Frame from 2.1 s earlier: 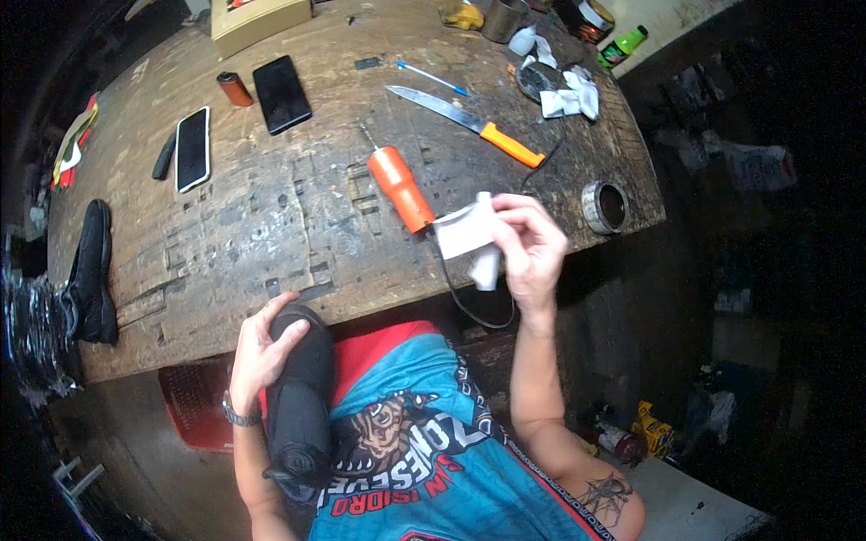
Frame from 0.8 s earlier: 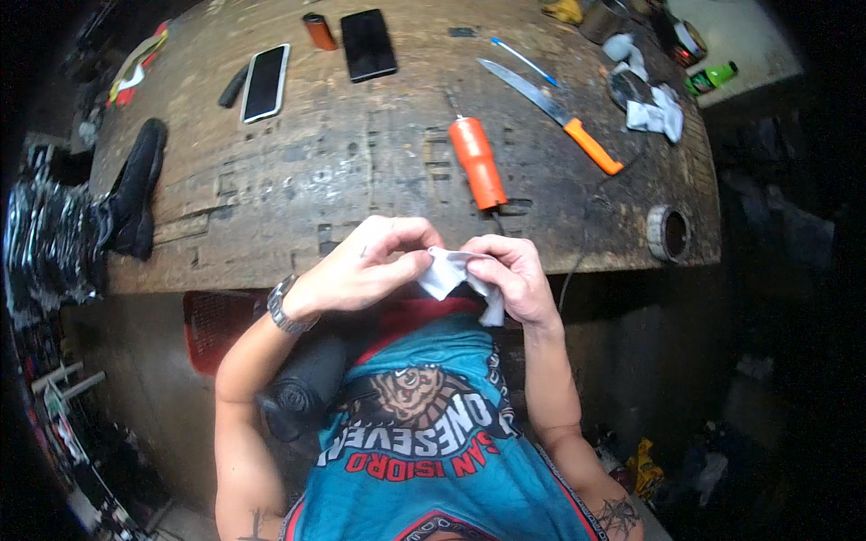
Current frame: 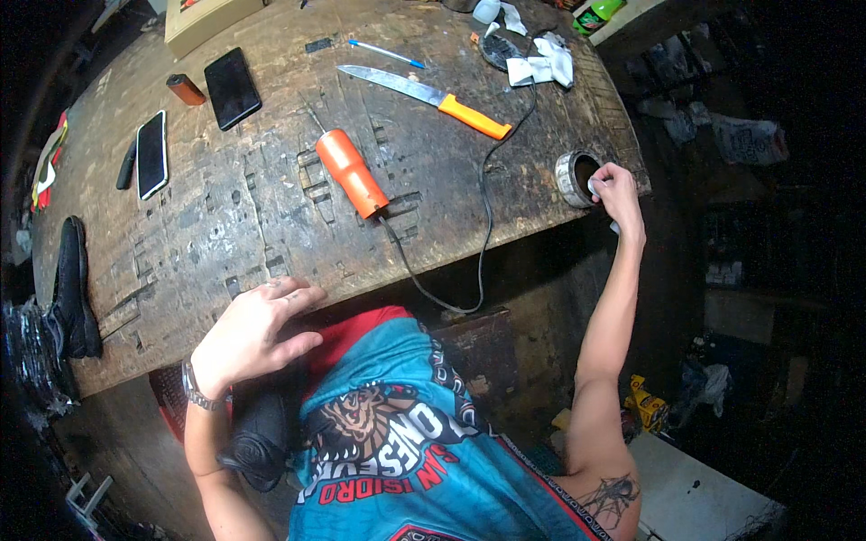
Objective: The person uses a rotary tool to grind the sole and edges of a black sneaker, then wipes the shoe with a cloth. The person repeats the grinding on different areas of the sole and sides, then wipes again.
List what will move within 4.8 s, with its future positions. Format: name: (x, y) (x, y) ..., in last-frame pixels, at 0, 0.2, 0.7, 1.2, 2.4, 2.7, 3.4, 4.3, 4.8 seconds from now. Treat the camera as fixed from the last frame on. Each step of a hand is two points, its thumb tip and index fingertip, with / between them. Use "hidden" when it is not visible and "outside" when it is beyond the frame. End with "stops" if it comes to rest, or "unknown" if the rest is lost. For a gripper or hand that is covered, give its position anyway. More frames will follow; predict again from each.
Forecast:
white cloth: (594, 185) (591, 181) (605, 178) (376, 298) (314, 300) (317, 306) (310, 300) (287, 282) (282, 282)
black sneaker: (264, 419) (264, 419) (264, 419) (267, 390) (283, 397) stops
left hand: (314, 343)/(317, 294) (302, 341)/(300, 292) (233, 315)/(222, 284) (272, 328)/(255, 286) (287, 327)/(268, 293) stops
right hand: (594, 178)/(598, 181) (590, 175)/(600, 182) (604, 174)/(610, 175) (356, 277)/(350, 270) (300, 309)/(303, 301) (302, 314)/(307, 307) (298, 309)/(303, 305) (284, 297)/(283, 283) (280, 297)/(280, 285)

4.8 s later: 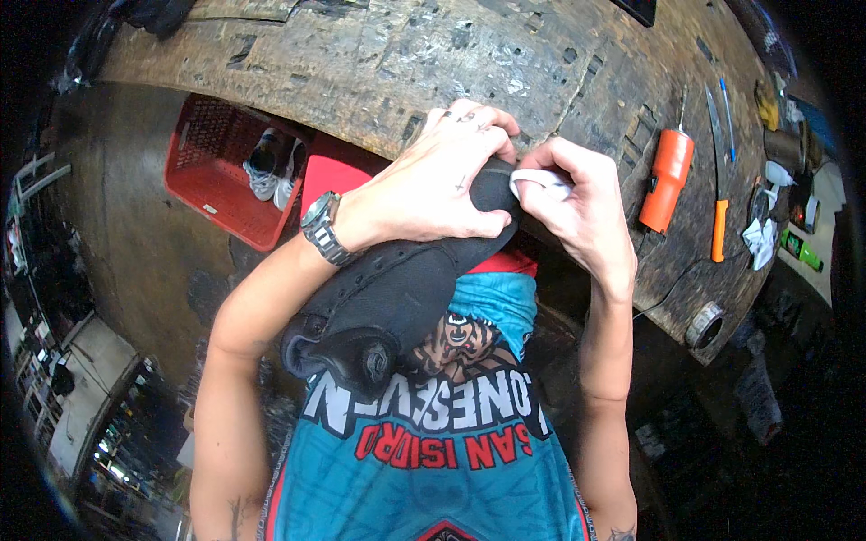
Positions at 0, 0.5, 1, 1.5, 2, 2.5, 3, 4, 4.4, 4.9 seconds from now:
white cloth: (540, 181) (550, 194) (548, 193) (567, 209) (531, 176) (492, 166) (515, 165) (617, 197) stops
black sneaker: (399, 284) (404, 281) (405, 285) (403, 288) (394, 290) (388, 291) (393, 289) (383, 239) (329, 259) (338, 283)
left hand: (497, 219)/(506, 161) (499, 219)/(506, 160) (502, 218)/(504, 161) (501, 220)/(501, 165) (501, 205)/(503, 148) (502, 199)/(490, 69) (502, 198)/(480, 68) (375, 190)/(376, 177) unknown
right hand: (524, 192)/(529, 178) (526, 200)/(531, 182) (522, 194)/(527, 184) (552, 213)/(550, 198) (516, 188)/(518, 168) (495, 178)/(495, 163) (517, 176)/(517, 157) (470, 239)/(510, 173) (426, 247)/(465, 155) (445, 281)/(504, 182)

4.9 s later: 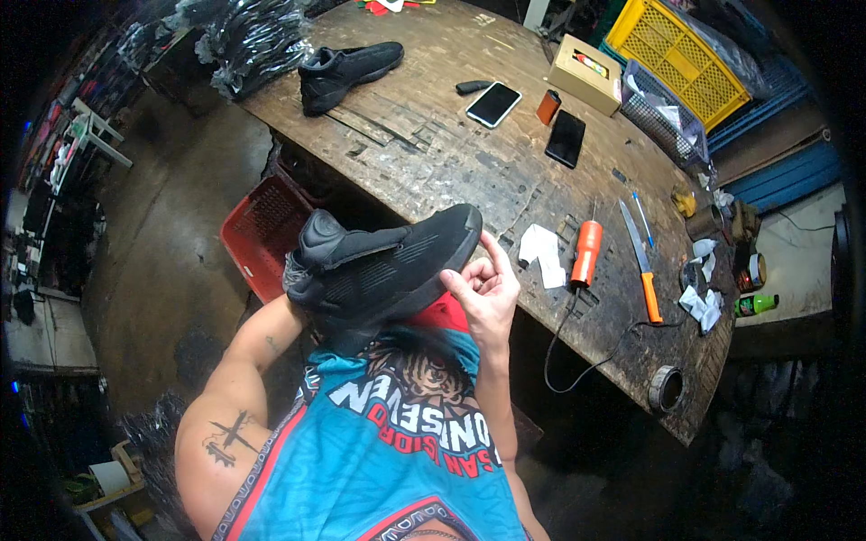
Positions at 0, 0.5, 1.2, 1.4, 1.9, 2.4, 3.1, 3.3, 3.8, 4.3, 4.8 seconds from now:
black sneaker: (382, 268) (386, 276) (394, 286) (395, 285) (391, 286) (427, 239) (474, 179) (478, 182) (476, 175) (490, 177) (494, 182)
right hand: (444, 271)/(478, 231) (460, 257)/(478, 233) (458, 266)/(487, 234) (459, 268)/(491, 230) (463, 258)/(491, 227) (466, 272)/(482, 245) (514, 222)/(536, 208) (524, 221)/(538, 211) (528, 212)/(538, 208) (545, 210)/(538, 217) (544, 215)/(546, 218)

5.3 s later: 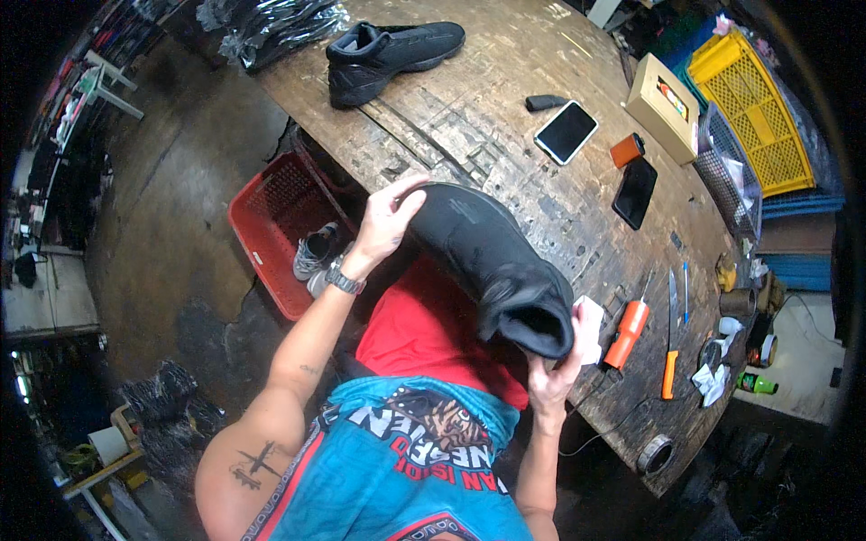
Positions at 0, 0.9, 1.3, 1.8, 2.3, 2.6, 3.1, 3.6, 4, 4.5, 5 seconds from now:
black sneaker: (494, 266) (516, 259) (508, 252) (489, 186) (427, 70) stops
black sneaker: (390, 60) (390, 60) (394, 54) (349, 66) (428, 181) (488, 232) (461, 212) (453, 272) stops
orange rotary tool: (626, 334) (626, 334) (626, 334) (626, 334) (626, 334) (627, 324) (630, 387) (565, 383) (554, 382) stops
left hand: (421, 198)/(424, 179) (476, 189)/(480, 161) (364, 77)/(352, 46) (285, 98)/(277, 109) (319, 227)/(308, 201) (424, 266)/(411, 238) (394, 237)/(384, 189) (380, 270)/(382, 220) (384, 268)/(379, 212) (381, 273)/(374, 214) (378, 273)/(374, 214)
right hand: (527, 348)/(570, 319) (516, 350)/(575, 332) (504, 351)/(560, 319) (462, 275)/(506, 236) (501, 202)/(514, 188) (605, 333)/(643, 323) (614, 396)/(637, 365) (550, 388)/(571, 369) (534, 377)/(555, 369) stops

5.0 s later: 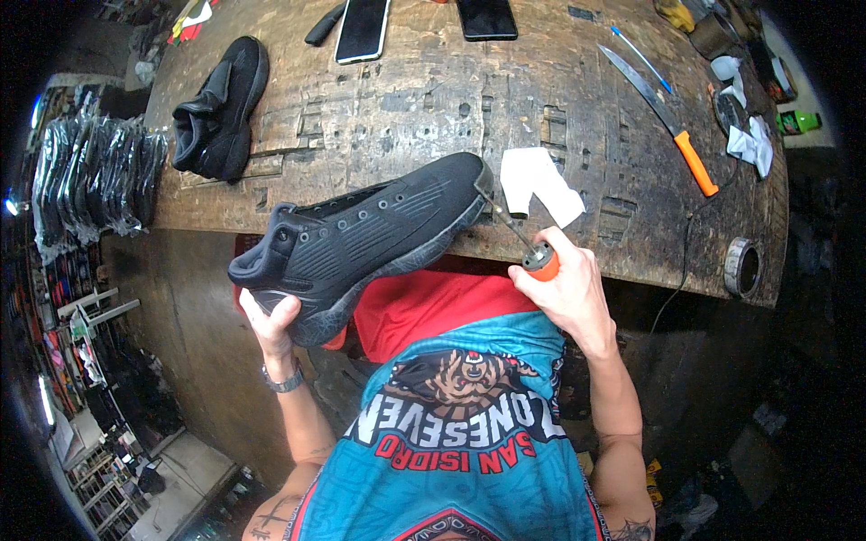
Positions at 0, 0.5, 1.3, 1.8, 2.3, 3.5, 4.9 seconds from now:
black sneaker: (352, 246) (354, 244) (358, 242) (351, 233) (347, 228) (355, 233) (342, 233)
orange rotary tool: (543, 261) (543, 258) (512, 298) (504, 258) (486, 265) (489, 271) (435, 308)
left hand: (288, 299)/(266, 252) (289, 298)/(268, 250) (290, 293)/(274, 253) (277, 280)/(283, 251) (273, 272)/(283, 247) (288, 276)/(294, 257) (279, 285)/(278, 262)
right hand: (517, 270)/(539, 247) (517, 269)/(540, 251) (488, 307)/(510, 285) (475, 268)/(502, 237) (461, 275)/(482, 247) (464, 283)/(484, 258) (416, 321)/(433, 295)

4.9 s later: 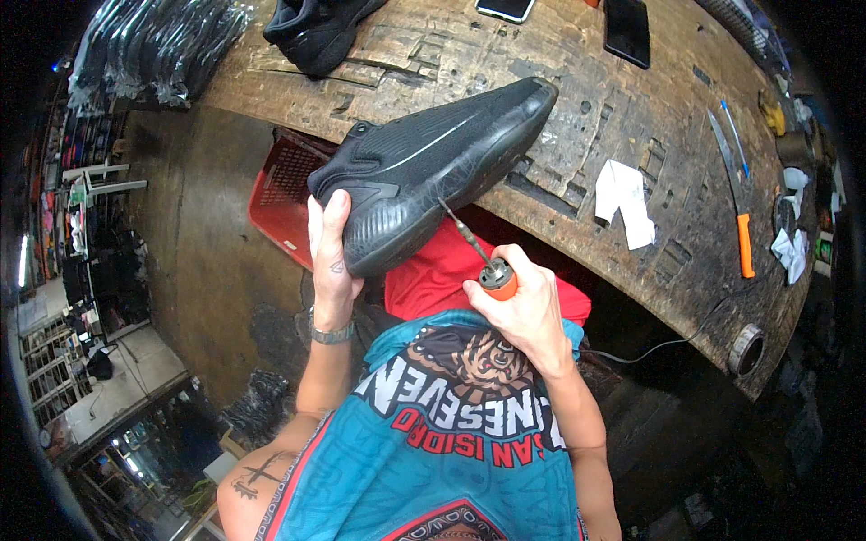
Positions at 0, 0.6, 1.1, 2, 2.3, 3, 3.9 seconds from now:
black sneaker: (426, 169) (427, 170) (428, 171) (429, 173) (429, 173) (425, 182) (435, 200)
orange rotary tool: (498, 279) (496, 288) (497, 289) (499, 295) (497, 301) (511, 290) (541, 280)
left hand: (339, 196)/(340, 173) (339, 197)/(337, 173) (340, 199)/(336, 175) (344, 202)/(336, 170) (345, 203)/(337, 170) (342, 232)/(344, 207) (386, 284)/(383, 242)
right hand: (470, 285)/(494, 265) (467, 295)/(491, 274) (469, 296)/(493, 276) (475, 301)/(499, 275) (474, 307)/(497, 280) (482, 300)/(507, 272) (505, 291)/(534, 269)

